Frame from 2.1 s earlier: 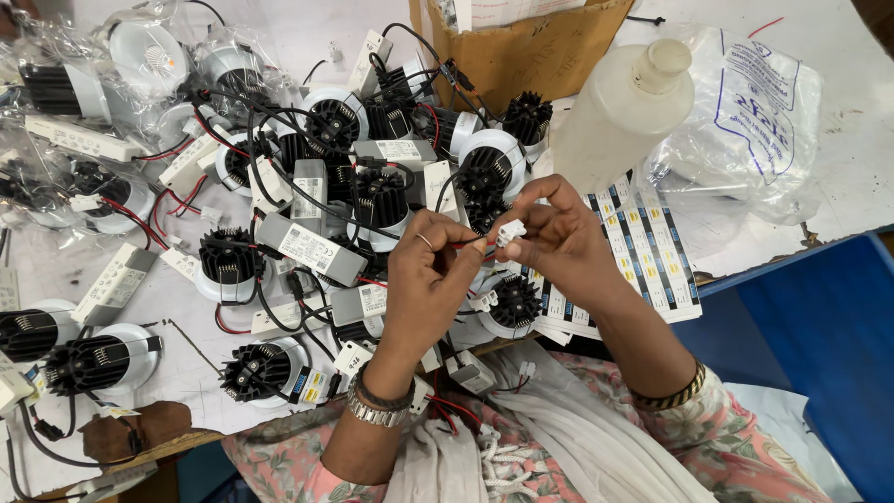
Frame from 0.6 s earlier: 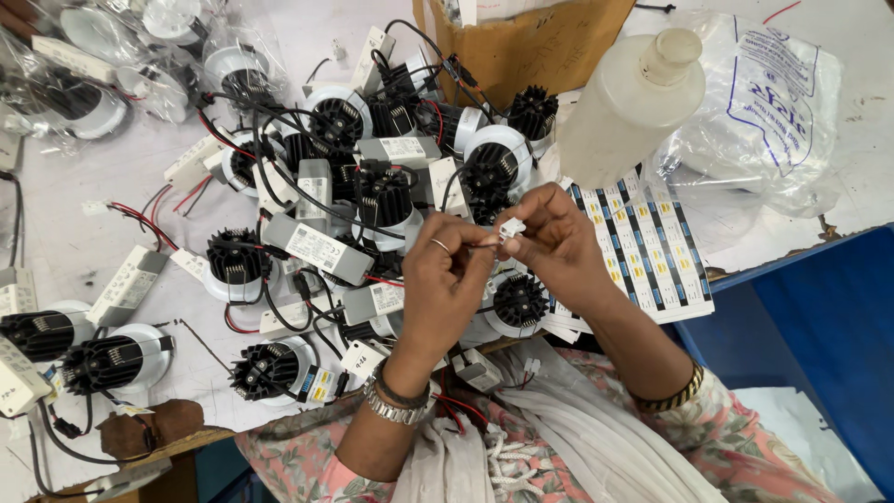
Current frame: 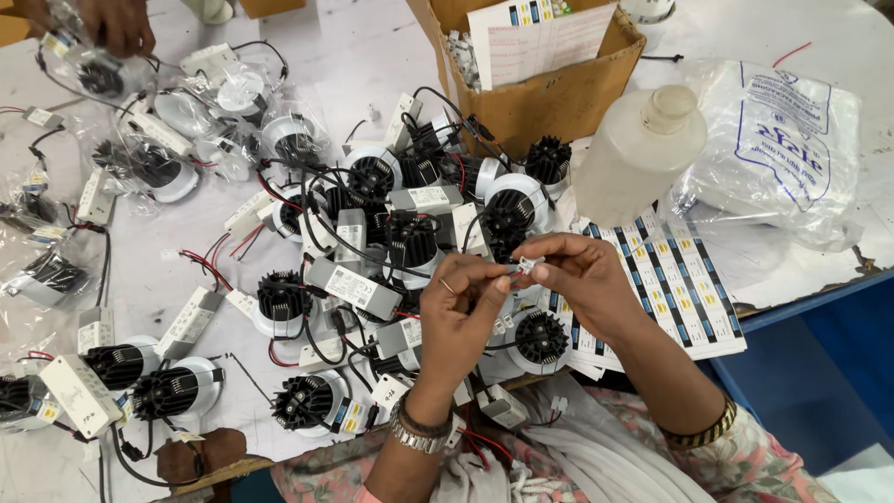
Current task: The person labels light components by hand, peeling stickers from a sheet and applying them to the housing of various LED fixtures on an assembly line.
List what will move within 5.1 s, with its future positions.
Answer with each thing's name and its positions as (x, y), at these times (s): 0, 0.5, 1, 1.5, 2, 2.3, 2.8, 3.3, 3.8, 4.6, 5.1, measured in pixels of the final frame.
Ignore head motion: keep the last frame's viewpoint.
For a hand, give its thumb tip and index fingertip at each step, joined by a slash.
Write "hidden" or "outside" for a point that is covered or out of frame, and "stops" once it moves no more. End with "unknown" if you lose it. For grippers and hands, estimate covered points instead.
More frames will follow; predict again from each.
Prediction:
grey LED driver box with wires: (425, 200) (425, 200) (425, 200) (425, 200) (425, 200) (425, 200) (436, 183) (482, 239) (482, 246) (480, 250) (492, 254)
left hand: (504, 283)/(504, 274) (508, 286)/(506, 288) (513, 291)/(509, 292) (513, 290)/(510, 291) (505, 284)/(513, 272) (503, 287)/(512, 273) (508, 289)/(510, 262) (503, 270)/(513, 223) (502, 271)/(507, 240) (549, 290)/(564, 252) (509, 283)/(525, 248)
right hand: (536, 271)/(528, 256) (534, 280)/(529, 271) (530, 288)/(524, 266) (534, 256)/(524, 243) (457, 163)/(448, 167) (457, 157)/(468, 160) (509, 155)/(514, 143) (573, 255)/(564, 246) (540, 264)/(546, 256) (561, 275)/(567, 278) (574, 269)/(570, 270)

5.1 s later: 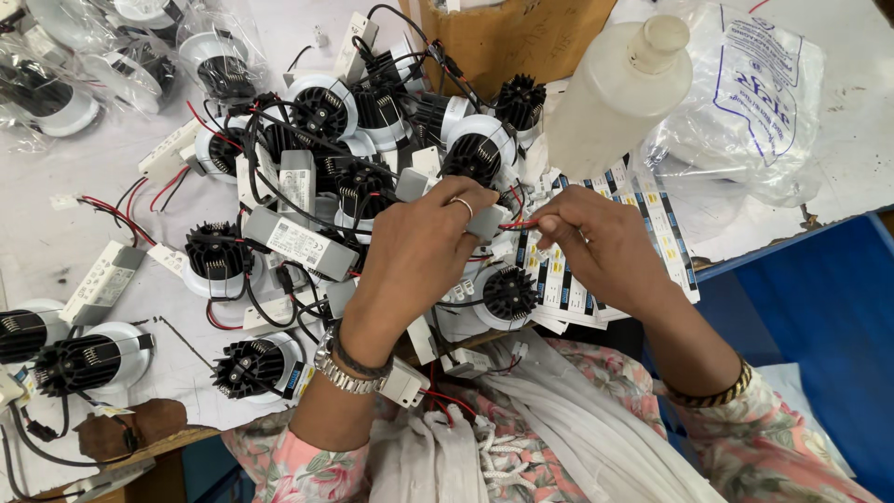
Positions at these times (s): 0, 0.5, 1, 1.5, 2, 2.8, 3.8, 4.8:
grey LED driver box with wires: (450, 204) (445, 204) (443, 202) (445, 200) (448, 202) (414, 189) (402, 206) (417, 207)
left hand: (469, 238)/(487, 197) (470, 236)/(482, 195) (471, 233)/(479, 196) (463, 232)/(477, 194) (466, 232)/(479, 196) (511, 254)/(515, 199) (504, 259)/(493, 259) (499, 274)/(498, 266)
right hand: (542, 220)/(537, 221) (506, 230)/(505, 223) (501, 219)/(505, 225) (505, 218)/(503, 232) (504, 226)/(498, 239) (509, 231)/(507, 220) (519, 255)/(511, 242) (525, 269)/(520, 252)

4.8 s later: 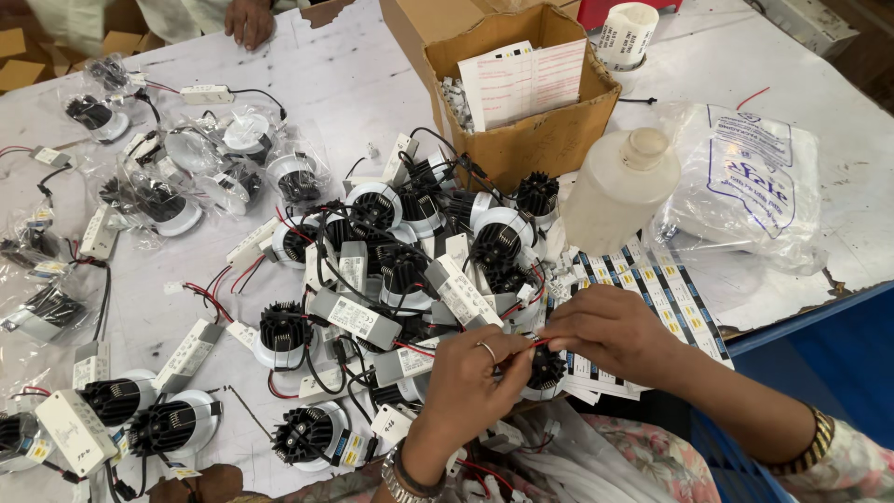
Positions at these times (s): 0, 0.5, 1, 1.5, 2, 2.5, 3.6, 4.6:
small white wire connector: hidden hidden hidden (592, 288) (581, 325) (563, 339) (554, 334) (549, 336)
left hand: (528, 352)/(526, 345) (521, 358)/(520, 351) (518, 364)/(511, 364) (521, 347)/(512, 353) (528, 352)/(528, 343) (532, 354)/(529, 345) (536, 349)/(529, 334) (531, 352)/(530, 350)
right hand: (553, 350)/(547, 335) (563, 336)/(567, 343) (618, 277)/(614, 269) (596, 299)/(603, 284) (593, 335)/(583, 315) (569, 355)/(558, 329) (559, 347)/(556, 327) (556, 347)/(563, 325)

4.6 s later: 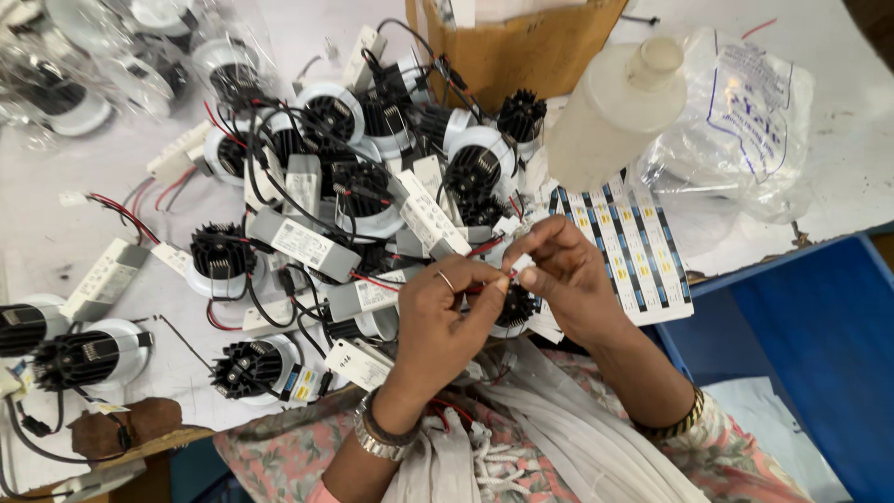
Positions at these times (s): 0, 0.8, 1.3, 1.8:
grey LED driver box with wires: (430, 218) (415, 199) (414, 187) (414, 187)
small white wire connector: (521, 265) (508, 261) (509, 232) (509, 232)
left hand: (497, 282)/(496, 279) (475, 280)/(474, 271) (190, 199)/(192, 193) (242, 115)/(227, 115)
right hand: (524, 275)/(532, 251) (523, 268)/(530, 259) (559, 238)/(568, 228) (580, 241)/(589, 231)

